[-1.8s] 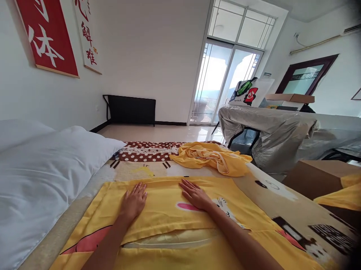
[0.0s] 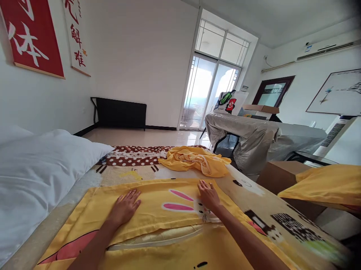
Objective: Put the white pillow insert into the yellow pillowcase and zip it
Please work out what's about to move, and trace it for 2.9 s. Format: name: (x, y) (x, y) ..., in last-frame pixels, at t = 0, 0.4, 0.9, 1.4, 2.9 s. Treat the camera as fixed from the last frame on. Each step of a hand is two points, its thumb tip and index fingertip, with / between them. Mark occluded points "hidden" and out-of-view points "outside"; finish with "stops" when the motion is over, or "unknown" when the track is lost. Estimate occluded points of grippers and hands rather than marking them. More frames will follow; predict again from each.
yellow rabbit-print pillowcase: (161, 229) (158, 228) (159, 228) (162, 230) (176, 224)
left hand: (138, 202)/(140, 192) (135, 200)/(137, 192) (130, 199)/(132, 191) (110, 195)/(107, 188) (182, 226)/(185, 210)
right hand: (197, 193)/(195, 187) (179, 207)/(175, 196) (201, 196)/(200, 189) (212, 196)/(213, 190) (180, 258)/(175, 248)

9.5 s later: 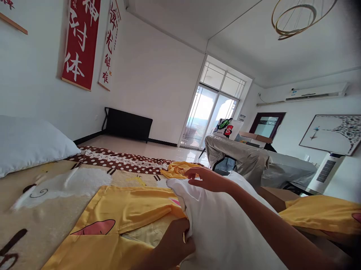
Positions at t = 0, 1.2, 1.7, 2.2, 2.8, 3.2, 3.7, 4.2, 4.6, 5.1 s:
yellow rabbit-print pillowcase: (133, 229) (127, 234) (134, 251) (136, 255) (138, 251) (144, 253) (154, 256) (154, 261) stops
white pillow insert: (231, 225) (241, 222) (241, 235) (243, 234) (235, 231) (228, 219) (224, 211) (204, 224) (205, 221) (194, 213)
left hand: (188, 244)/(188, 240) (164, 214)/(162, 214) (162, 227)/(163, 226) (159, 229)/(161, 229) (163, 224)/(162, 225) (163, 218)/(162, 221) (167, 219)/(162, 223) (178, 212)/(172, 183) (172, 199)/(169, 207) (160, 188)/(158, 195)
right hand: (187, 181)/(184, 178) (184, 228)/(196, 237) unknown

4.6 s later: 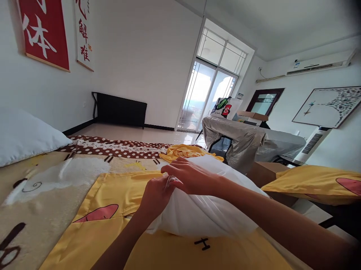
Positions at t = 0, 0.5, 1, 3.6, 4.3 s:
yellow rabbit-print pillowcase: (158, 240) (158, 240) (158, 240) (158, 240) (151, 236)
white pillow insert: (209, 201) (196, 193) (203, 196) hidden (227, 196)
left hand: (173, 182)/(171, 189) (160, 173)/(158, 180) (166, 172)/(161, 178) (158, 178)/(160, 182) (154, 209)/(160, 195)

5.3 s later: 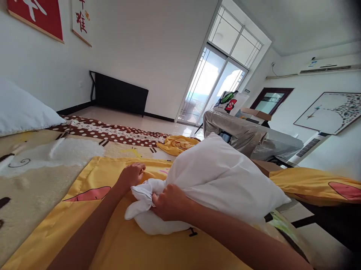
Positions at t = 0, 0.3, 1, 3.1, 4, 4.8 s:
yellow rabbit-print pillowcase: (135, 232) (143, 233) (150, 234) (172, 243) (185, 257) outside
white pillow insert: (217, 184) (215, 180) (198, 173) (206, 175) (205, 177) (220, 183)
left hand: (141, 172)/(145, 172) (145, 172)/(143, 173) (143, 174)/(145, 176) (157, 226)/(155, 229) (169, 238)/(165, 238) (157, 188)/(146, 198)
right hand: (151, 207)/(159, 202) (146, 199)/(151, 197) (143, 190)/(146, 190) (148, 183)/(150, 181) (148, 182)/(152, 181) (154, 195)/(157, 195)

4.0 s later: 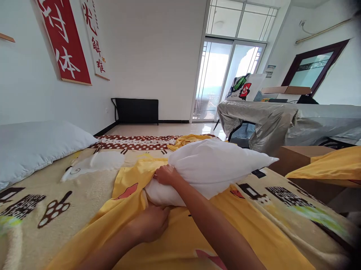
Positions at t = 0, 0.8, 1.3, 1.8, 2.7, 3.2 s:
yellow rabbit-print pillowcase: (178, 229) (157, 229) (165, 219) (183, 189) (177, 212) (174, 217)
white pillow insert: (206, 169) (215, 171) (219, 168) (223, 166) hidden hidden
left hand: (169, 217)/(168, 219) (153, 177)/(146, 184) (172, 166)/(165, 172) (169, 152)/(163, 154) (169, 183)/(165, 183) (163, 187)/(165, 183)
right hand: (154, 177)/(158, 176) (155, 184)/(160, 186) unknown

